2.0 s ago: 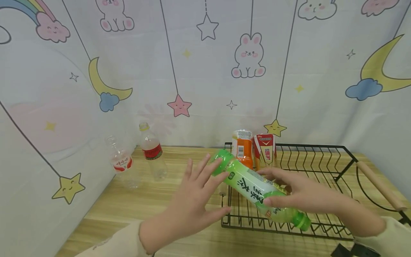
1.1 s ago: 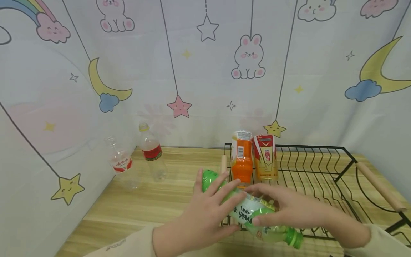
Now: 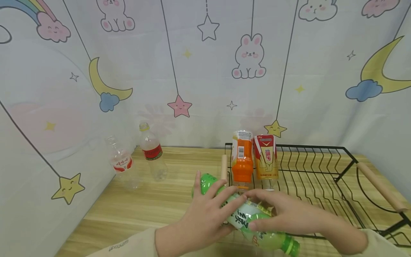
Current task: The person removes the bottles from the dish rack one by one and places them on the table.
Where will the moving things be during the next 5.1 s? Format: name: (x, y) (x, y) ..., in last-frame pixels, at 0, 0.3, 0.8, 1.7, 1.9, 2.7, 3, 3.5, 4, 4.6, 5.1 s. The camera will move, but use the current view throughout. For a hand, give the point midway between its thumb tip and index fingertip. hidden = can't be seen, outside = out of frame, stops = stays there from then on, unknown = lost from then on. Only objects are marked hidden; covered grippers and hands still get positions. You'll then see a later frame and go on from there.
green tea bottle: (247, 215) (243, 206) (235, 192) (220, 164) (214, 161) (198, 144) (192, 141) (187, 144) (185, 146) (181, 149) (182, 151)
left hand: (238, 210) (234, 203) (228, 189) (215, 166) (210, 162) (195, 149) (190, 147) (186, 146) (184, 147) (182, 149) (181, 151)
right hand: (242, 204) (244, 197) (254, 176) (265, 152) (265, 150) (271, 141) (274, 140) (275, 141) (274, 143) (271, 146) (269, 147)

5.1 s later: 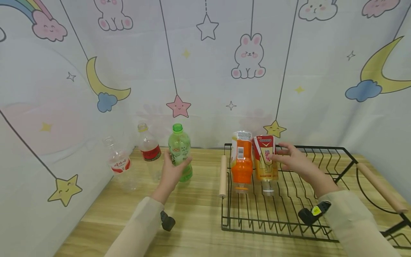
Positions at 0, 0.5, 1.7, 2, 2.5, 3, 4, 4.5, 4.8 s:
green tea bottle: (180, 152) (180, 156) (182, 159) stops
red and gold labeled bottle: (266, 162) (266, 162) (266, 162) (266, 163) (266, 163) (269, 160) (270, 151) (264, 157) (259, 165)
left hand: (180, 152) (180, 156) (181, 159) (180, 159) (180, 160) (177, 159) (171, 155) (187, 162) (201, 171)
right hand: (269, 148) (265, 150) (264, 154) (264, 155) (263, 156) (265, 154) (269, 143) (265, 147) (259, 155)

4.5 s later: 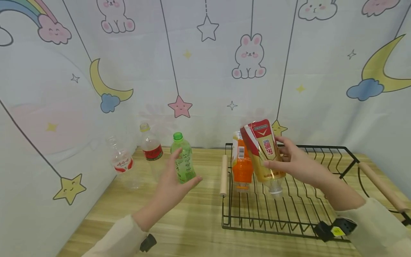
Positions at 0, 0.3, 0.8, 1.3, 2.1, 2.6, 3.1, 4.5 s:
red and gold labeled bottle: (264, 156) (259, 164) (252, 184) (248, 198) (239, 211) (238, 213) (230, 210) (187, 178)
left hand: (188, 161) (201, 170) (217, 185) (226, 200) (233, 215) (229, 212) (223, 205) (184, 179)
right hand: (265, 147) (259, 155) (251, 171) (243, 184) (232, 197) (229, 200) (231, 190) (251, 138)

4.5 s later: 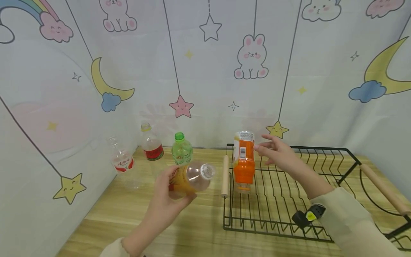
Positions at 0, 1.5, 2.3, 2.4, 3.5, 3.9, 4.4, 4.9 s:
red and gold labeled bottle: (189, 178) (160, 179) (160, 181) stops
orange labeled bottle: (244, 161) (244, 161) (244, 160) (244, 160) (245, 160) (249, 153) (255, 149) (256, 161)
left hand: (185, 180) (158, 178) (158, 180) (158, 180) (157, 180) (153, 175) (150, 167) (162, 167)
right hand: (253, 139) (248, 148) (245, 152) (244, 153) (244, 153) (249, 148) (255, 142) (256, 149)

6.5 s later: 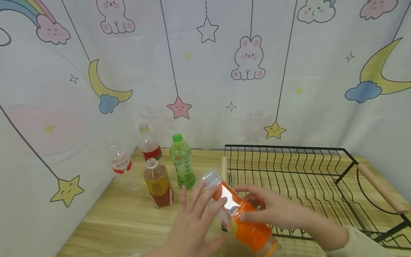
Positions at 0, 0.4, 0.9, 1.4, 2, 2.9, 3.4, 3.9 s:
orange labeled bottle: (239, 213) (233, 220) (232, 223) (229, 222) (219, 213) (159, 179) (137, 173) (123, 176)
left hand: (221, 217) (225, 222) (227, 225) (225, 223) (215, 210) (158, 179) (137, 175) (125, 174)
right hand: (232, 200) (229, 207) (227, 210) (226, 210) (235, 198) (261, 186) (261, 199) (259, 208)

